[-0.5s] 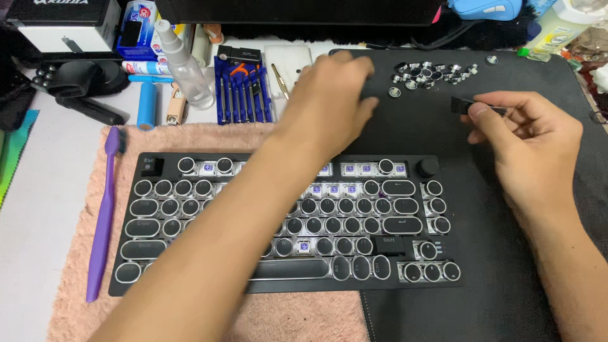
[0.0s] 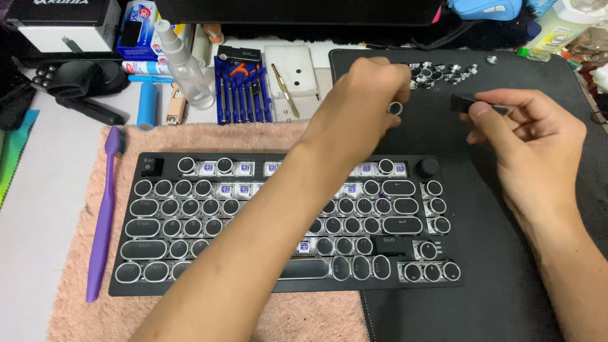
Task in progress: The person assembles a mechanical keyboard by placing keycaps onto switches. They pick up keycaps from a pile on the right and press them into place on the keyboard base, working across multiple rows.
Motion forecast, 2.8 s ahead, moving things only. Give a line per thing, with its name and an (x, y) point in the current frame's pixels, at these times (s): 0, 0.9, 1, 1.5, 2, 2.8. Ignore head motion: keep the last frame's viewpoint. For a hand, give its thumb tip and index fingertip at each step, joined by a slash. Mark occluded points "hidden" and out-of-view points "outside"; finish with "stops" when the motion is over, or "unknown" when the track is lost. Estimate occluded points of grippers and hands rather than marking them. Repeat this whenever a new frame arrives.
round black keycap with chrome rim: (394, 108) (437, 106) (448, 109) (468, 99) (420, 128) (235, 160)
small black cleaning brush: (477, 106) (484, 111) (482, 114) (492, 115) (480, 116) (468, 117)
left hand: (384, 122)/(393, 107) (445, 118)/(452, 89) (452, 118)/(462, 88) (467, 116)/(469, 91) (413, 144)/(440, 87) (237, 176)/(239, 154)
right hand: (475, 105)/(478, 99) (480, 110)/(492, 104) (476, 114)/(491, 108) (475, 118)/(494, 113) (474, 112)/(485, 109) (462, 117)/(470, 111)

